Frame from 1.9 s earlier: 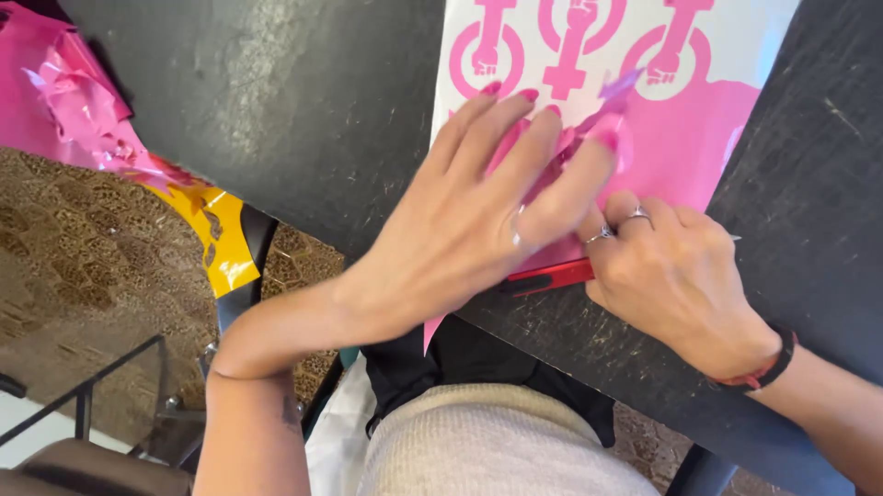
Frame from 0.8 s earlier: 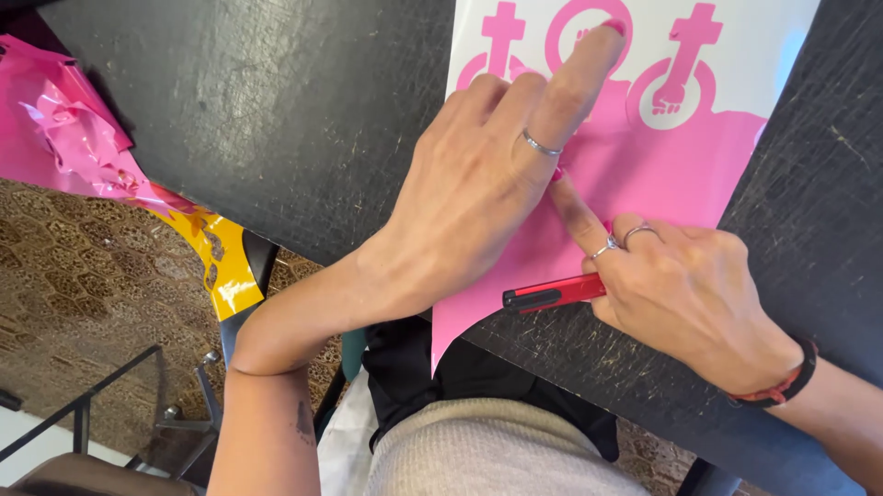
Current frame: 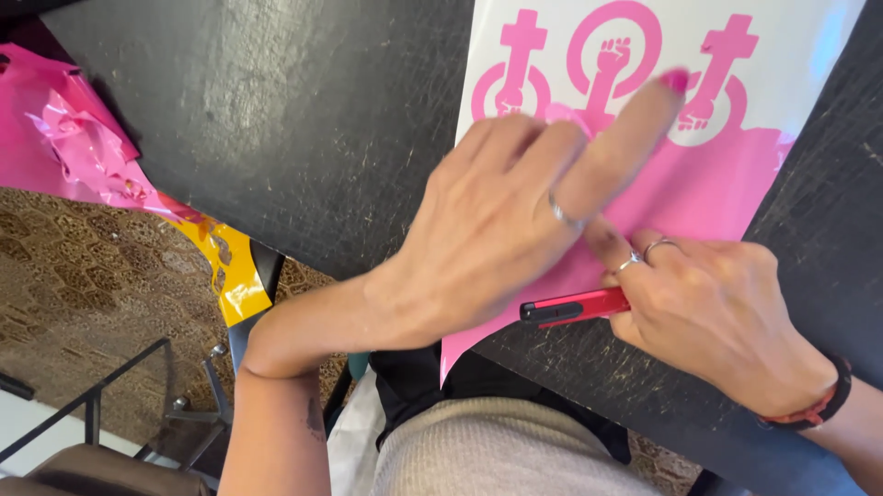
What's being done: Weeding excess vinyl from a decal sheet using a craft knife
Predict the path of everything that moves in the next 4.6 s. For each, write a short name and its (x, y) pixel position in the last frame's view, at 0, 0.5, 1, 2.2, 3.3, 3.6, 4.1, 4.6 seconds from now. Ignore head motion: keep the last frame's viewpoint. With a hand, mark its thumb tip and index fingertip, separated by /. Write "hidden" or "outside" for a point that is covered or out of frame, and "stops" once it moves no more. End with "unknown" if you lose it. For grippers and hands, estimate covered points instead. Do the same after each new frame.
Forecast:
red craft knife: (590, 304) (621, 313) (745, 61) (720, 66) (777, 31) (788, 24) (777, 30) (735, 64)
white sheet with pink decals: (635, 96) (636, 95) (604, 57) (602, 59) (628, 73) (632, 66) (631, 86) (604, 88)
excess pink vinyl layer: (648, 200) (645, 187) (609, 182) (606, 189) (643, 215) (646, 211) (658, 229) (624, 238)
small curled pink vinyl scrap: (566, 117) (557, 189) (544, 209) (550, 219) (570, 236) (575, 239) (579, 249) (564, 244)
left hand: (574, 153)/(657, 94) (611, 223)/(619, 207) (567, 240)/(574, 223) (575, 273)/(592, 243) (602, 276)/(618, 256) (597, 272)/(618, 258) (599, 285)/(627, 266) (586, 289)/(604, 263)
right hand: (638, 268)/(597, 222) (656, 288)/(644, 285) (661, 102)/(679, 44) (647, 78)/(632, 110) (679, 57)/(730, 45) (679, 60)/(734, 39) outside (649, 86)/(659, 109)

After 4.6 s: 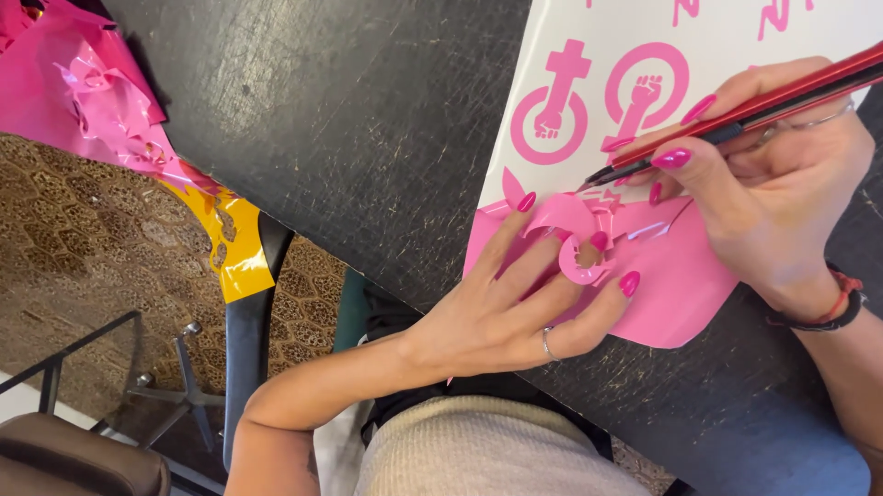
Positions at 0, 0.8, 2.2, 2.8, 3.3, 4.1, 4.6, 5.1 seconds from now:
red craft knife: (752, 117) (795, 81) (583, 140) (579, 143) (600, 113) (821, 92) (669, 376) (687, 375)
white sheet with pink decals: (635, 124) (642, 120) (657, 79) (659, 75) (670, 87) (668, 174) (673, 190) (716, 215)
excess pink vinyl layer: (642, 262) (643, 262) (611, 284) (615, 302) (637, 299) (671, 305) (678, 288) (692, 324)
small curled pink vinyl scrap: (585, 262) (583, 261) (575, 266) (589, 291) (589, 294) (603, 300) (619, 290) (677, 256)
left hand: (599, 306)/(623, 283) (605, 315)/(627, 290) (600, 318)/(624, 298) (595, 343)/(625, 323) (596, 336)/(630, 324) (609, 343)/(646, 335) (638, 321)/(680, 329) (711, 255)/(719, 283)
right hand: (673, 127)/(678, 148) (746, 86)/(740, 112) (580, 177)/(635, 146) (578, 177)/(633, 152) (587, 171)/(647, 163) (764, 168)/(818, 187) (683, 325)/(692, 285) (701, 336)/(729, 276)

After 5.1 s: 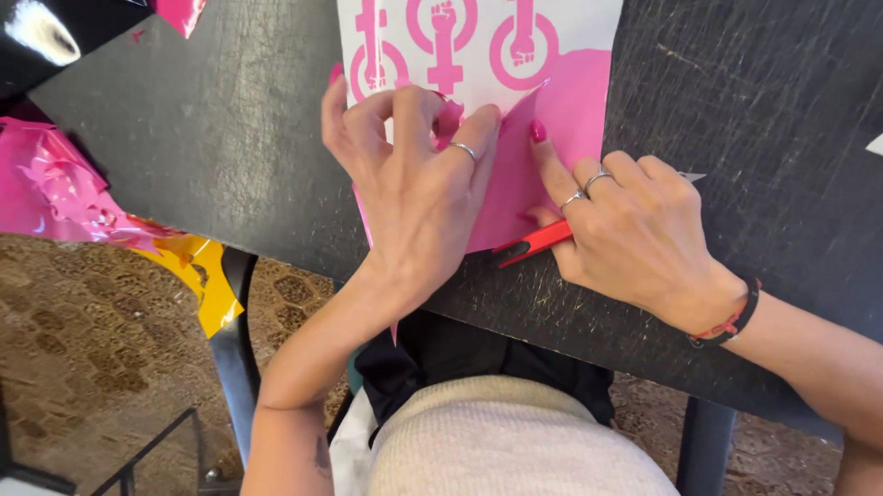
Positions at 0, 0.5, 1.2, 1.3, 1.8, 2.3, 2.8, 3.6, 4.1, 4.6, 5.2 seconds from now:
red craft knife: (549, 236) (547, 228) (528, 235) (529, 236) (526, 234) (511, 250) (508, 232) (514, 249) (536, 242) (519, 257) (535, 262)
white sheet with pink decals: (476, 76) (477, 77) (473, 80) (469, 84) (469, 90) (464, 83) (469, 67) (472, 82) (469, 89) (461, 101) (468, 106)
excess pink vinyl layer: (513, 179) (521, 168) (507, 171) (505, 172) (509, 178) (487, 186) (490, 169) (522, 150) (512, 176) (501, 186) (499, 209)
small curled pink vinyl scrap: (444, 113) (436, 118) (418, 101) (421, 98) (424, 145) (413, 84) (426, 79) (431, 144) (435, 196) (407, 199) (411, 226)
left hand: (479, 106)/(482, 121) (491, 112)/(506, 120) (483, 111)/(493, 116) (473, 110)/(487, 112) (491, 142)/(483, 145) (441, 111)/(463, 111) (454, 97)/(462, 106) (494, 151)/(490, 145) (494, 189)/(490, 184) (493, 193)/(472, 179) (476, 223)/(475, 236)
right hand: (552, 198)/(535, 131) (567, 208)/(551, 122) (562, 211)/(537, 133) (556, 206)/(536, 132) (558, 213)/(540, 144) (543, 233)/(495, 146) (537, 218)/(497, 136) (543, 236)/(527, 184) (520, 222)/(541, 163) (531, 231)/(528, 189) (560, 238)/(554, 251)

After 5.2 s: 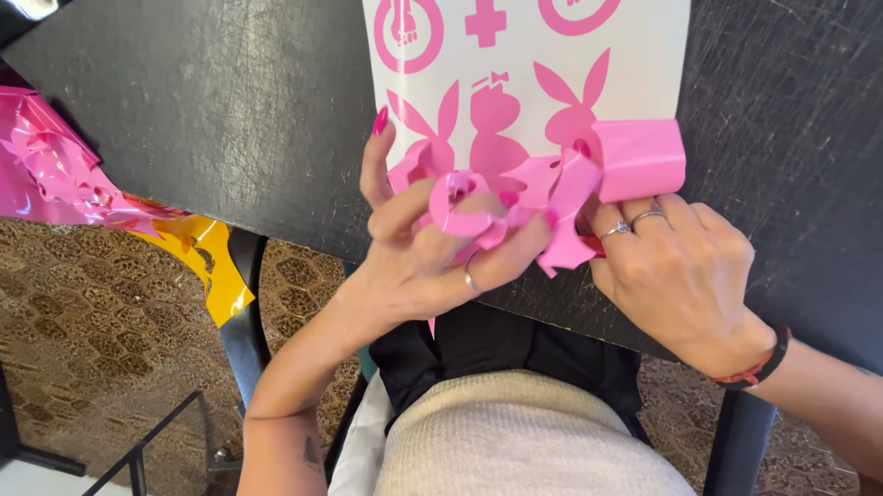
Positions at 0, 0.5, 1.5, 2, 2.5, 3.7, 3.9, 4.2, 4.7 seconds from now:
red craft knife: (590, 247) (632, 175) (625, 197) (623, 204) (633, 203) (640, 202) (658, 205) (656, 209) (651, 215)
white sheet with pink decals: (527, 62) (572, 56) (566, 46) (557, 46) (660, 25) (555, 27) (562, 14) (567, 10) outside
excess pink vinyl layer: (559, 186) (603, 111) (605, 97) (588, 78) (620, 71) (620, 75) (633, 101) (609, 139) (598, 145)
small curled pink vinyl scrap: (462, 207) (475, 57) (534, 66) hidden hidden hidden hidden (535, 176) (493, 191)
left hand: (536, 202)/(546, 218) (545, 106)/(577, 80) (564, 122)/(612, 113) (588, 96)/(607, 58) (616, 101)/(611, 98) (618, 97)/(603, 71) (602, 123)/(601, 118) (540, 195)/(588, 186) (495, 214)/(550, 182)
right hand: (621, 219)/(614, 234) (667, 184)/(650, 149) (661, 197)/(658, 172) (662, 186)/(623, 108) (674, 197)/(684, 202) (651, 176)/(654, 160) (643, 178)/(682, 205) (651, 170)/(686, 227) (665, 193)/(660, 183)

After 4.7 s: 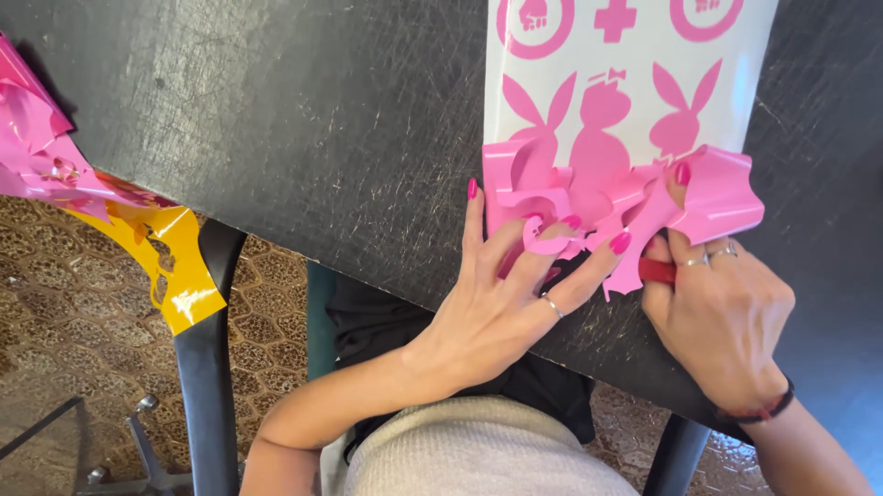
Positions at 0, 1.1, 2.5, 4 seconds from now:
red craft knife: (657, 271) (743, 242) (833, 90) (787, 74)
white sheet with pink decals: (621, 69) (648, 73) (635, 70) (638, 61)
excess pink vinyl layer: (635, 207) (628, 215) (627, 197) (626, 186)
small curled pink vinyl scrap: (549, 237) (568, 239) (547, 226) (546, 216)
left hand: (542, 257)/(616, 241) (550, 256)/(622, 257) (553, 246)/(605, 215) (557, 223)/(587, 210)
right hand: (671, 254)/(668, 245) (742, 187)/(722, 153) outside/(817, 64) (755, 81)/(767, 72)

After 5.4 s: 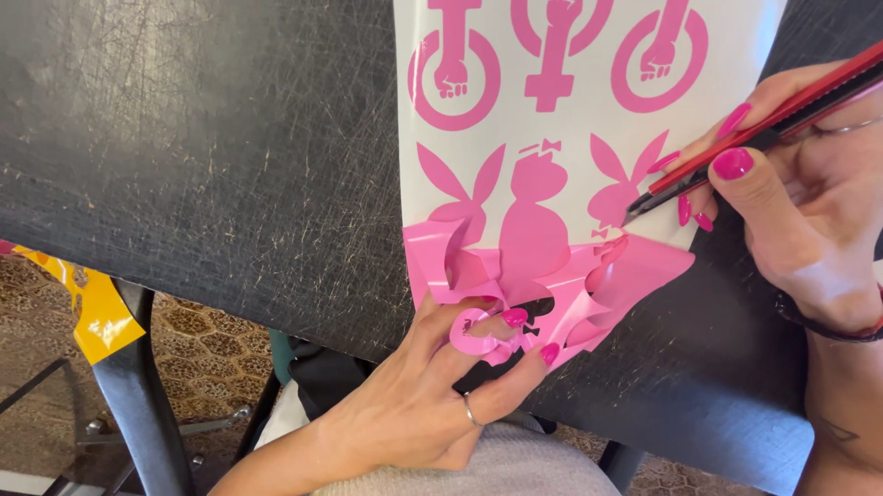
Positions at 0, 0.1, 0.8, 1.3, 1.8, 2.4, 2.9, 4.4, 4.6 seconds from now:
red craft knife: (773, 127) (777, 125) (807, 127) (536, 440) (517, 433) (539, 472) (538, 485) outside outside
white sheet with pink decals: (566, 124) (569, 125) (583, 140) (577, 171) (575, 198) (608, 162) (698, 50) (629, 178) (632, 205)
excess pink vinyl layer: (559, 282) (561, 277) (567, 297) (547, 314) (535, 337) (571, 348) (553, 358) (606, 367) (603, 387)
small curled pink vinyl scrap: (480, 335) (478, 329) (504, 339) (483, 349) (406, 368) outside outside hidden hidden
left hand: (460, 385)/(542, 360) (462, 383)/(544, 355) (479, 374)/(556, 353) (466, 382)/(531, 364) (362, 398)/(426, 405) outside unknown
right hand: (717, 141)/(730, 128) (723, 140)/(743, 125) (787, 147)/(790, 111) (550, 381)/(548, 347) (515, 402)/(530, 340) (557, 409)/(559, 375) (565, 424)/(554, 390) (572, 446)/(564, 422) outside/(540, 463)

